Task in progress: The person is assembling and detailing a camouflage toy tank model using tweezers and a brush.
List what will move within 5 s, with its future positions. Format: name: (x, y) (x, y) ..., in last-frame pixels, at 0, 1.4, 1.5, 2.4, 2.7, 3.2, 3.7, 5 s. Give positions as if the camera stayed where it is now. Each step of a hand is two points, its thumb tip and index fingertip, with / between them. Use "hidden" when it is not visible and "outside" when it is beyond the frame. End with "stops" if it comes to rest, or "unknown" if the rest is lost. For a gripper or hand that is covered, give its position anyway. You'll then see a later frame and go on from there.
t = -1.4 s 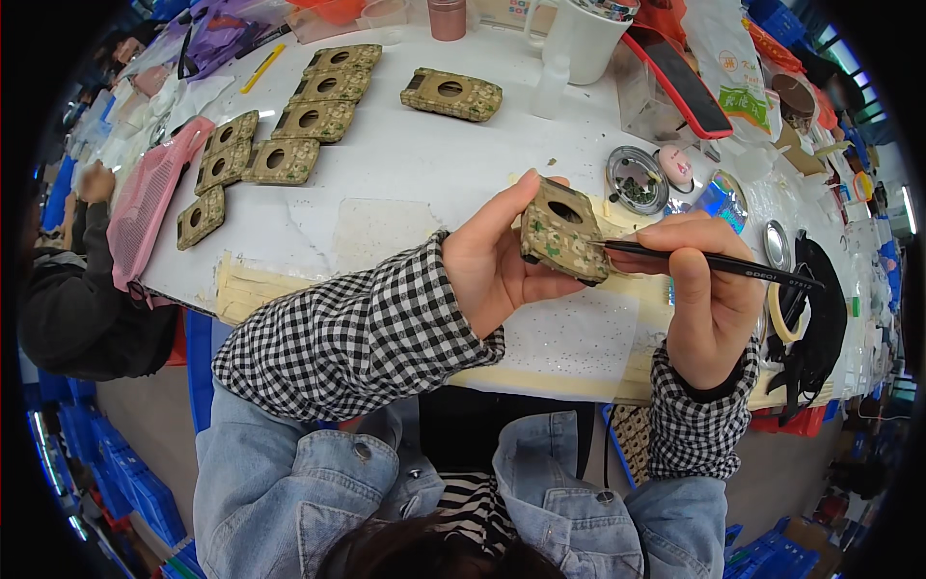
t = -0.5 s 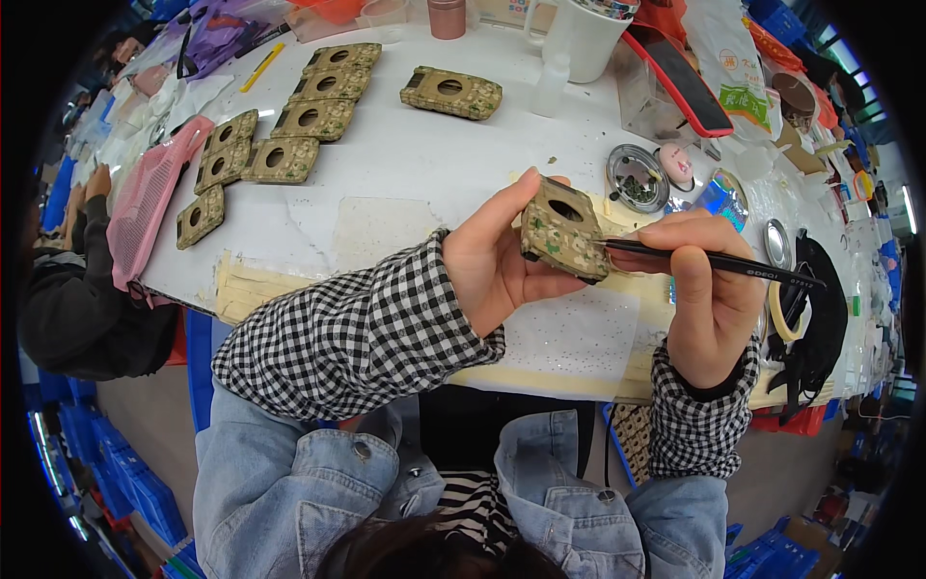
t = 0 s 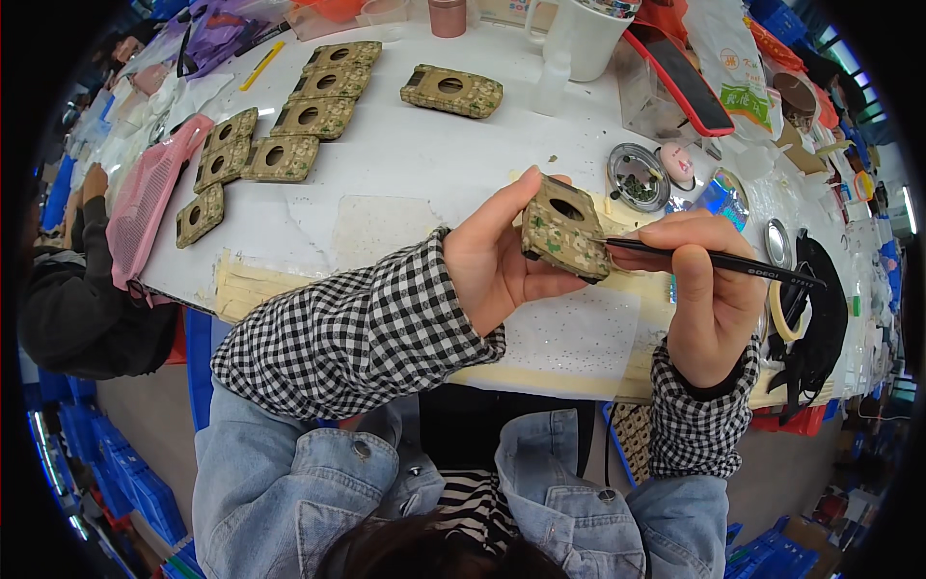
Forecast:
camouflage toy tank hull: hidden hidden hidden (563, 230) (562, 230) (551, 208) (550, 205) (549, 222)
black tweezers: (710, 259) (709, 261) (709, 261) (708, 261) (709, 255) (736, 249) (720, 254) (748, 283)

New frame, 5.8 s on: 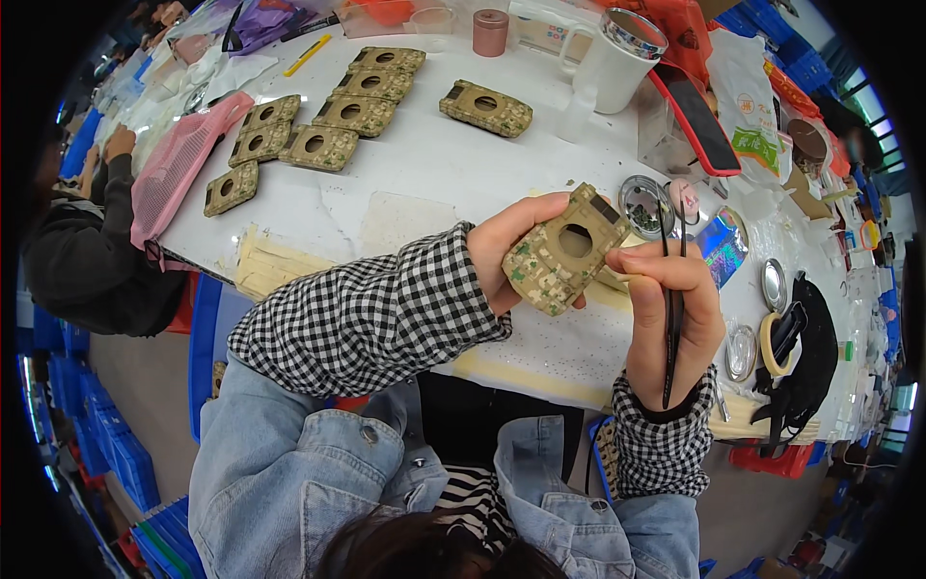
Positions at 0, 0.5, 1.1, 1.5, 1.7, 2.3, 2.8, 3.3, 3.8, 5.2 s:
camouflage toy tank hull: (566, 249) (565, 249) (528, 179) (517, 141) (515, 128) (535, 125) (536, 127) (536, 129) (536, 130) (557, 218)
black tweezers: (673, 295) (673, 295) (677, 280) (674, 314) (592, 312) (582, 291) (578, 288) (578, 287) (578, 286) (683, 274)
thin wooden applicator stick: (619, 276) (618, 275) (639, 253) hidden hidden hidden hidden hidden hidden hidden
left hand: (556, 191)/(605, 208) (555, 190)/(604, 208) (503, 128)/(561, 142) (485, 103)/(543, 117) (476, 95)/(530, 105) (487, 85)/(536, 101) (489, 88)/(540, 105) unknown
right hand: (625, 279)/(636, 267) (634, 276)/(640, 263) (655, 258)/(664, 250) (665, 314)/(677, 235) (561, 322)/(560, 288) (538, 293)/(532, 291) (538, 291)/(530, 290) unknown

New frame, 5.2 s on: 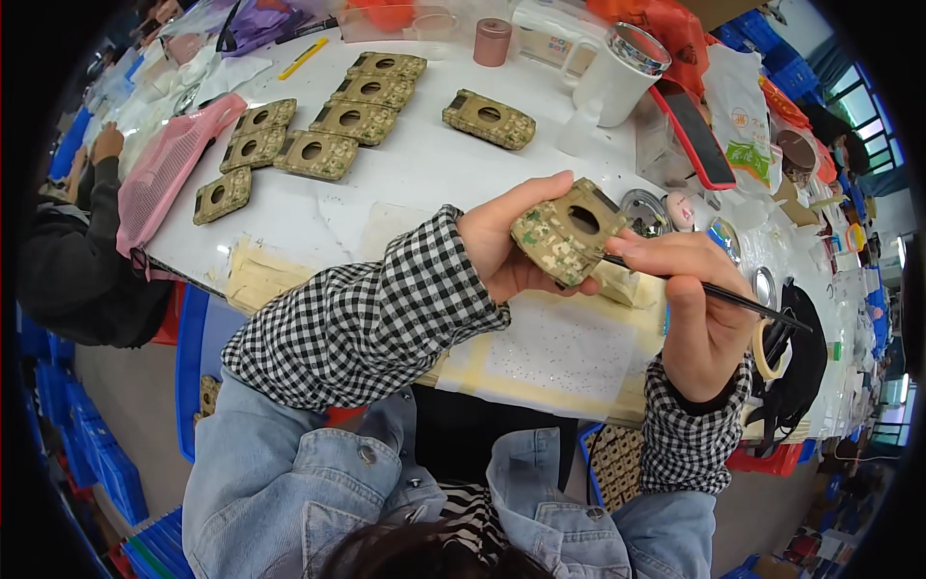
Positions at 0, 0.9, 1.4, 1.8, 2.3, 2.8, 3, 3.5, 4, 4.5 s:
camouflage toy tank hull: (570, 232) (574, 238) (574, 239) (574, 240) (574, 240) (575, 240) (572, 224) (467, 171) (477, 162) (481, 147)
black tweezers: (703, 288) (699, 292) (699, 288) (700, 289) (700, 289) (710, 285) (752, 283) (785, 268) (776, 263) (775, 260)
left hand: (560, 169)/(606, 203) (563, 170)/(612, 215) (565, 171)/(612, 216) (566, 173)/(612, 216) (568, 173)/(613, 217) (569, 178)/(611, 218) (557, 157)/(598, 191) (469, 174)/(458, 128) (465, 180)/(457, 125) (418, 142)/(398, 99)
right hand: (658, 276)/(638, 253) (647, 283)/(634, 259) (648, 287)/(635, 255) (654, 283)/(634, 255) (650, 284)/(635, 257) (696, 283)/(659, 250) (753, 284)/(712, 226) (784, 241)/(766, 205) (768, 224)/(752, 198) (769, 226)/(753, 198)

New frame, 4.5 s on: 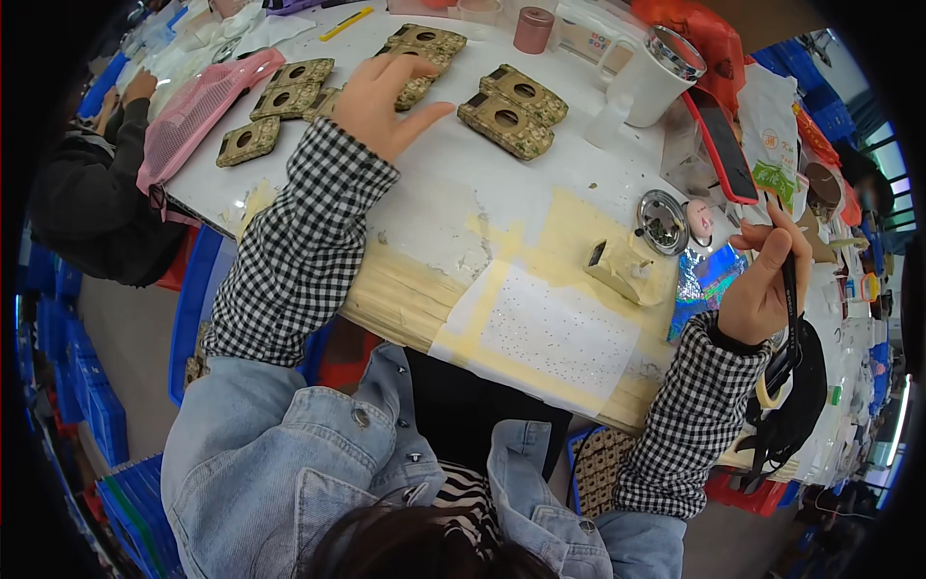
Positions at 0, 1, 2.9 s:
camouflage toy tank hull: (321, 104) (339, 139) (550, 121)
black tweezers: (787, 271) (788, 276) (851, 463)
left hand: (445, 111)/(430, 68) (335, 169)/(332, 132) (513, 68)/(540, 87)

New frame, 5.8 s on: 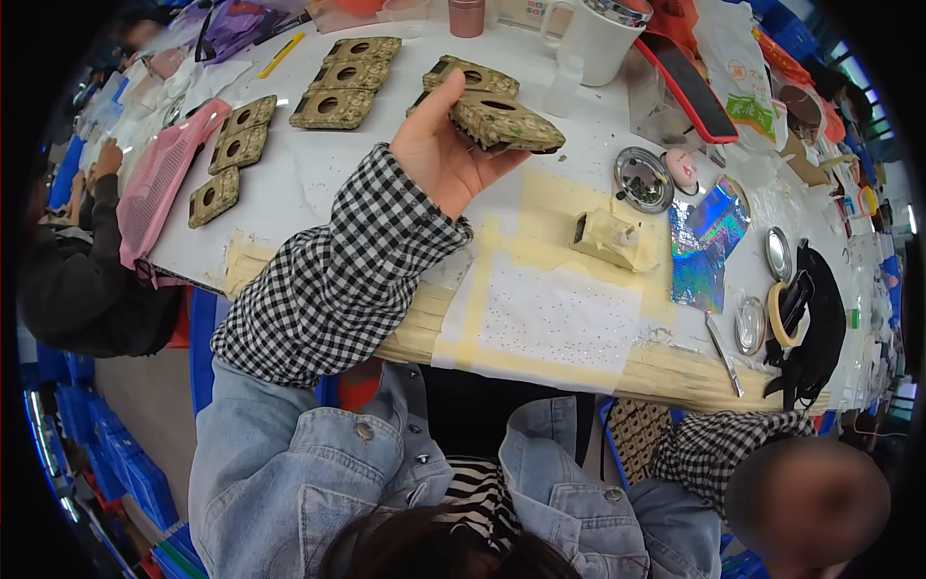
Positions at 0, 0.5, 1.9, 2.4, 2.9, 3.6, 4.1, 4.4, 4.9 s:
camouflage toy tank hull: (505, 122) (520, 151) (558, 193) (564, 208) (564, 209) (548, 179) (544, 166) stops
black tweezers: hidden (754, 238) (729, 278) (698, 272) (697, 273) (704, 270) (701, 334) (622, 352) (604, 335)
thin wooden applicator stick: hidden hidden (670, 237) (646, 232) (643, 231) (657, 230) hidden hidden hidden
left hand: (462, 71)/(505, 84) (483, 97)/(532, 119) (547, 149)/(557, 138) (558, 162)/(565, 148) (560, 161)/(566, 149) (532, 135)/(550, 131) (534, 125)/(559, 130) (540, 132)/(552, 126) (541, 131)/(556, 132)

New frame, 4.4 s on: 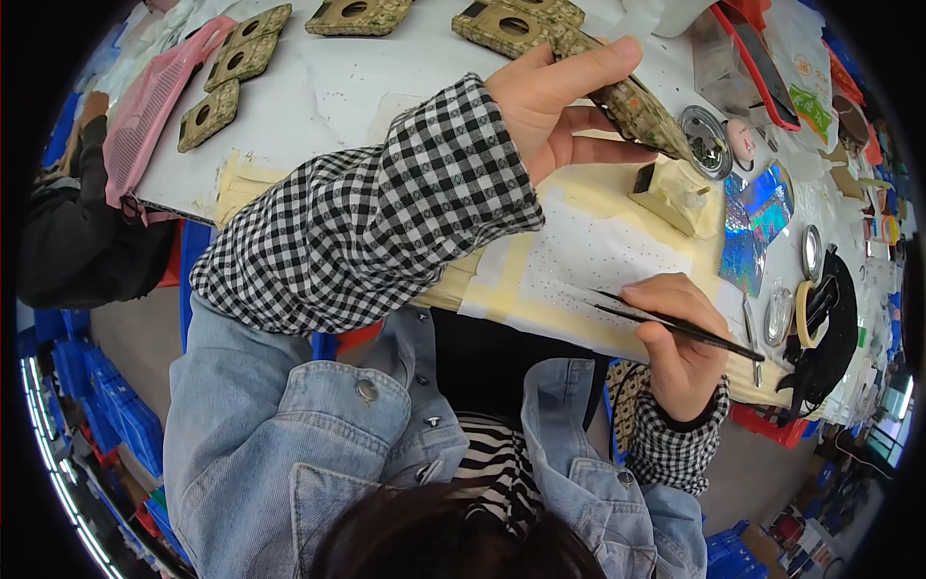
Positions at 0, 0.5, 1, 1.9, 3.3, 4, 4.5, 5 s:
camouflage toy tank hull: (627, 98) (632, 102) (634, 102) (623, 116) (626, 144) (627, 143) (629, 127) (630, 131)
black tweezers: (676, 324) (656, 301) (655, 301) (763, 256) (791, 235) (795, 238) (782, 267) (783, 269)
left hand: (636, 57)/(632, 59) (636, 56)/(639, 66) (639, 55)/(647, 66) (626, 52)/(645, 86) (641, 86)/(641, 107) (647, 85)/(640, 114) (631, 60)/(648, 90) (626, 65)/(637, 84)
right hand: (629, 323)/(640, 292) (610, 293)/(616, 285) (608, 293)/(615, 287) (763, 243)/(739, 248) (743, 195)/(738, 193) (744, 198)/(741, 192) (715, 214)/(745, 205) (715, 216)/(741, 205)

